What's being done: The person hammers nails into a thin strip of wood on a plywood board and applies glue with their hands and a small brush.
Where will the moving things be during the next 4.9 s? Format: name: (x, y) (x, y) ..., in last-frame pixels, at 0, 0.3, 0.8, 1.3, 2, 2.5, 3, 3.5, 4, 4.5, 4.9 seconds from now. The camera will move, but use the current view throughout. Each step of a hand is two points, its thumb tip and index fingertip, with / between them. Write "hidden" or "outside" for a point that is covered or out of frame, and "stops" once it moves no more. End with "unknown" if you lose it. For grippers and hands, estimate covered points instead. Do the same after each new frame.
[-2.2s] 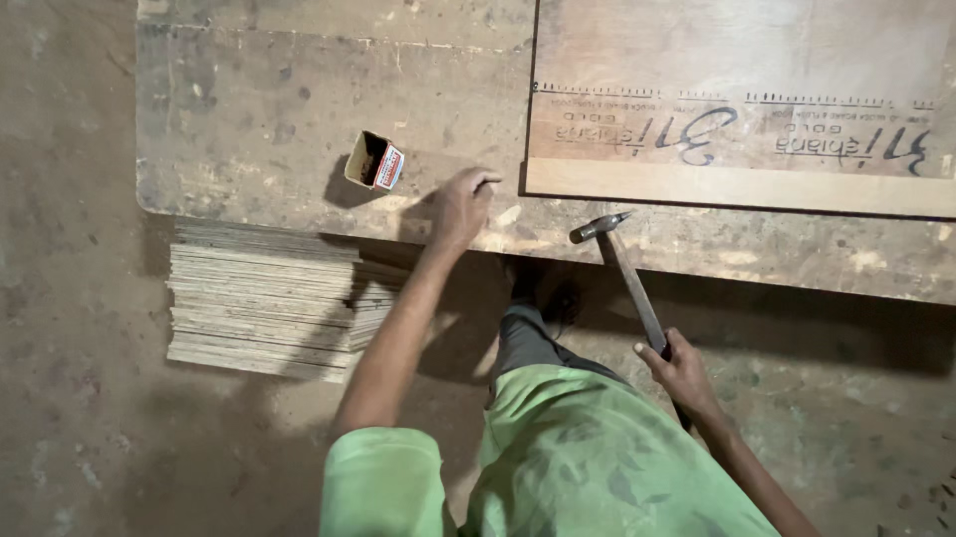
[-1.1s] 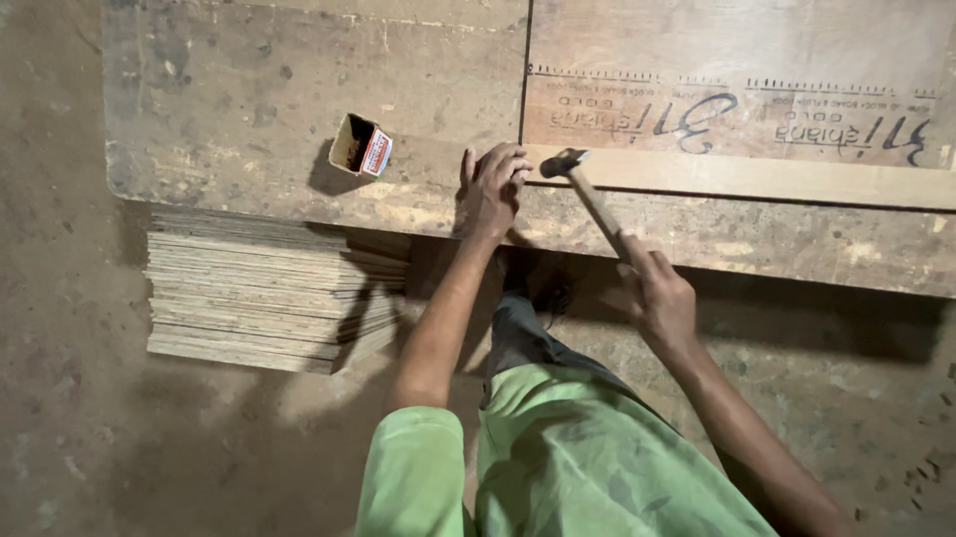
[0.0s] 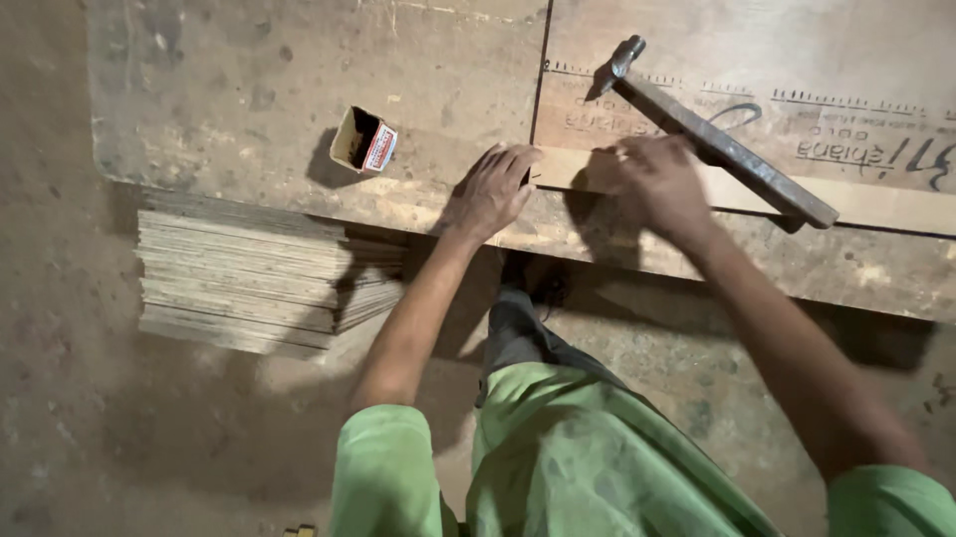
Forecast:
hammer with wooden handle: (714, 137) (714, 137) (714, 137) (714, 137) (714, 137) (714, 137) (714, 137) (714, 137) (673, 143) (608, 232) (610, 233)
long thin pale wood strip: (739, 189) (736, 191) (738, 188) (733, 196) (738, 189) (731, 197) (742, 199) (736, 197) (767, 211) stops
left hand: (528, 191)/(539, 154) (530, 192)/(540, 162) (532, 183)/(543, 156) (542, 194)/(526, 170) (530, 201)/(513, 150) (551, 214)/(509, 176) (543, 194)/(550, 160) (533, 196)/(544, 164) (533, 199)/(544, 146) stops
right hand: (618, 192)/(620, 167) (598, 196)/(590, 170) (601, 194)/(589, 169) (595, 203)/(588, 177) (598, 201)/(594, 173) (596, 203)/(590, 178) (598, 201)/(590, 176) (614, 168)/(619, 146) (687, 194)/(697, 158) (636, 279)/(629, 235) (630, 273)/(627, 234)

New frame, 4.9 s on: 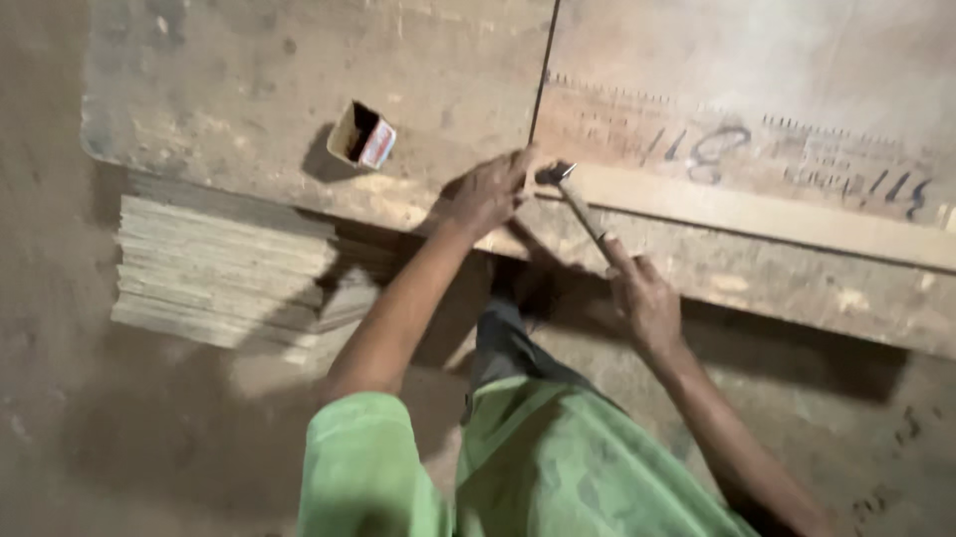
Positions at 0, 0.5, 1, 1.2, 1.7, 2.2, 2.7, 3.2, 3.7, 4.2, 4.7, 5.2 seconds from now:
hammer with wooden handle: (595, 231) (610, 232) (635, 252) (596, 241) (655, 285) (607, 322) (606, 303) (566, 228) (634, 291) (750, 452) outside outside
small open cardboard nail box: (361, 137) (361, 137) (361, 137) (361, 137) (380, 152) (384, 176) (350, 169) (305, 145) (355, 147) outside stops
left hand: (520, 196)/(529, 141) (524, 197)/(532, 143) (504, 187)/(527, 138) (506, 185)/(528, 135) (392, 177)/(370, 120) (381, 171)/(385, 170) (383, 175)/(385, 170) (377, 170)/(380, 162) (377, 163)/(370, 156) (684, 237)/(694, 218) unknown
right hand: (612, 272)/(611, 232) (631, 276)/(636, 246) (629, 285)/(634, 258) (617, 282)/(613, 243) (652, 325)/(675, 289) (595, 332)/(585, 304) (596, 311)/(575, 283) (586, 264)/(588, 226) (632, 332)/(652, 303) (723, 481)/(746, 460) outside outside/(501, 532)

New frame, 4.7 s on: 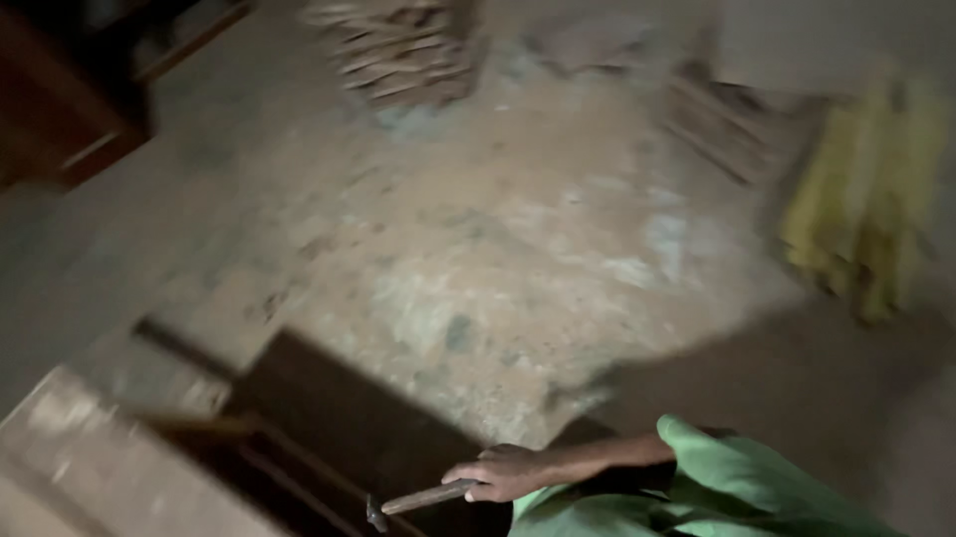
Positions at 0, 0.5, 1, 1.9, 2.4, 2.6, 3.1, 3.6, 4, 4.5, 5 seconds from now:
hammer with wooden handle: (430, 497) outside outside outside outside outside outside outside stops
right hand: (469, 491)/(446, 476) (489, 527)/(462, 519) (301, 520)/(267, 515) outside outside outside outside outside outside outside outside

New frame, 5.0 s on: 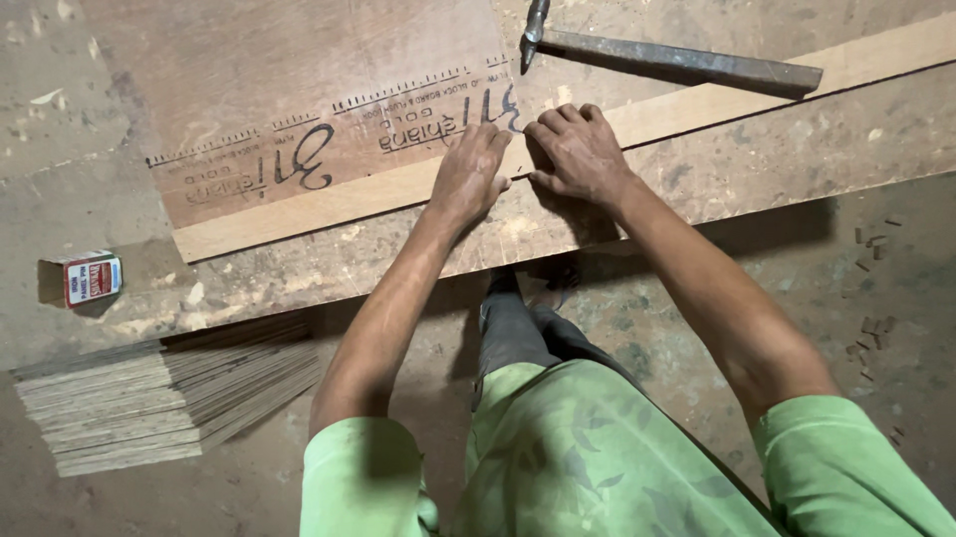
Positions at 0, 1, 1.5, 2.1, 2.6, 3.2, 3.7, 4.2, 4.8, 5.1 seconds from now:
hammer with wooden handle: (663, 60) (663, 60) (669, 124) (675, 151) (667, 163) (611, 193) (579, 214) (582, 218) (603, 243) (599, 240)
long thin pale wood strip: (575, 142) (541, 161) stops
right hand: (533, 180)/(533, 126) (538, 159)/(547, 121) (646, 120)/(644, 99) (620, 178)/(598, 165) (613, 201)/(598, 173) (628, 219)/(630, 184) (626, 261)/(605, 217) (625, 262)/(614, 225) (628, 274)/(617, 250) (628, 271)/(634, 244)

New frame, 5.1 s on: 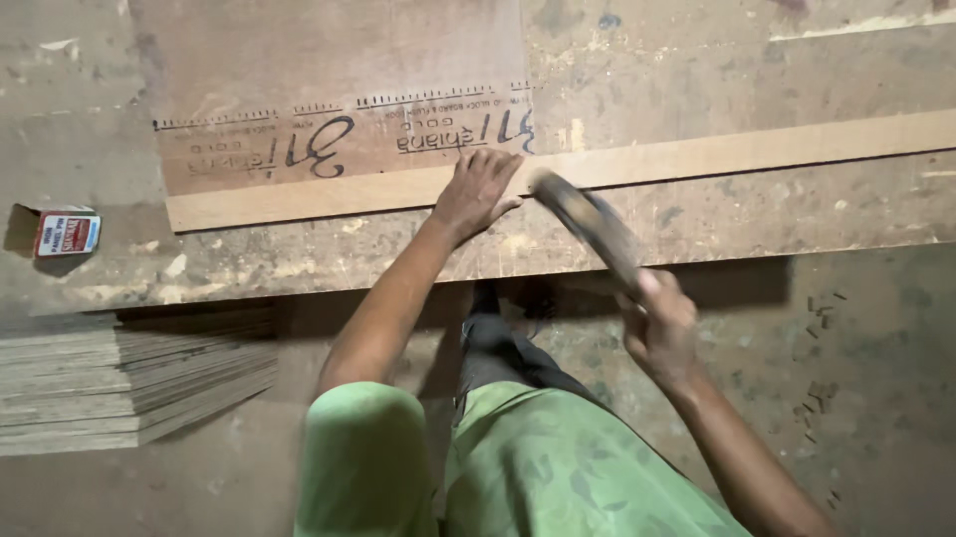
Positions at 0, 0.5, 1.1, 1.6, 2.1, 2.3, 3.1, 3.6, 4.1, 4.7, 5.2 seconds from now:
hammer with wooden handle: (612, 251) (628, 250) (609, 238) (647, 303) (659, 273) (651, 269) (650, 257) (648, 290) (595, 346) (526, 174) (440, 150)
left hand: (518, 207)/(519, 157) (517, 202)/(519, 156) (529, 204)/(532, 146) (541, 200)/(535, 154) (510, 166)/(495, 150) (514, 167)/(495, 155) (511, 168)/(494, 155) (534, 187)/(520, 155) (507, 202)/(496, 158) (162, 226)/(139, 207) (66, 232)/(67, 223)
right hand: (622, 290)/(636, 264) (630, 293)/(631, 274) (629, 301)/(630, 253) (642, 343)/(659, 318) (627, 280)/(627, 255) (618, 273)/(593, 257) (624, 268)/(619, 242) (617, 312)/(607, 280) (583, 346)/(587, 324) (510, 169)/(520, 153) (349, 227)/(336, 189)

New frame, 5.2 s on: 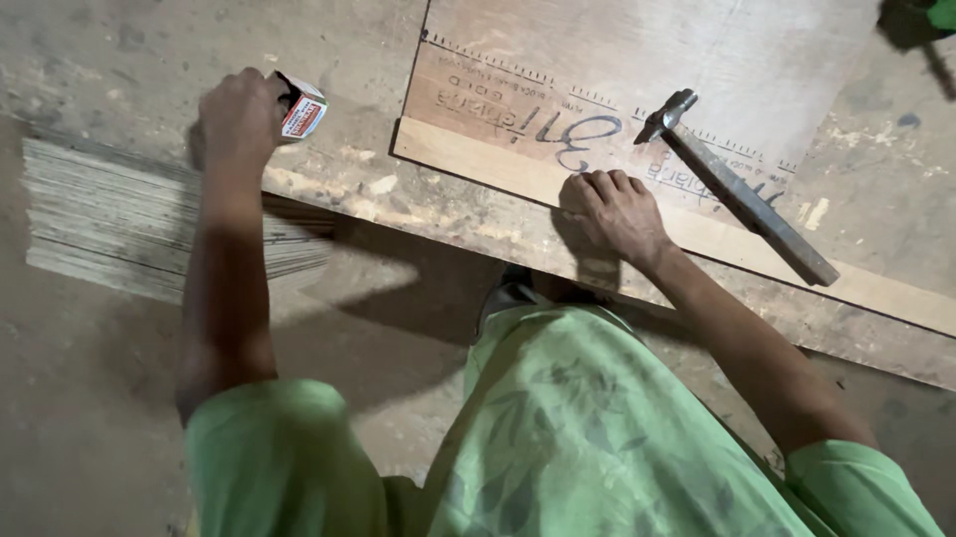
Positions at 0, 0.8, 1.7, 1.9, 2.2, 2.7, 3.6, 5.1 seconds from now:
hammer with wooden handle: (739, 194) (765, 207) (766, 226) (766, 226) (766, 226) (787, 231) (762, 405) (685, 266)
small open cardboard nail box: (297, 109) (328, 121) (310, 94) stops
left hand: (278, 99)/(281, 89) (302, 107)/(296, 92) (614, 146)/(610, 132) (612, 147)/(610, 130) (616, 146)/(613, 128) (578, 182)/(581, 169) (668, 210)/(671, 199) (610, 201)/(616, 184)
right hand: (576, 220)/(582, 176) (704, 207)/(733, 173) (628, 222)/(654, 162) (631, 225)/(655, 169) (634, 226)/(656, 172) (762, 232)/(783, 217) (742, 421)/(743, 432) (695, 313)/(704, 275)

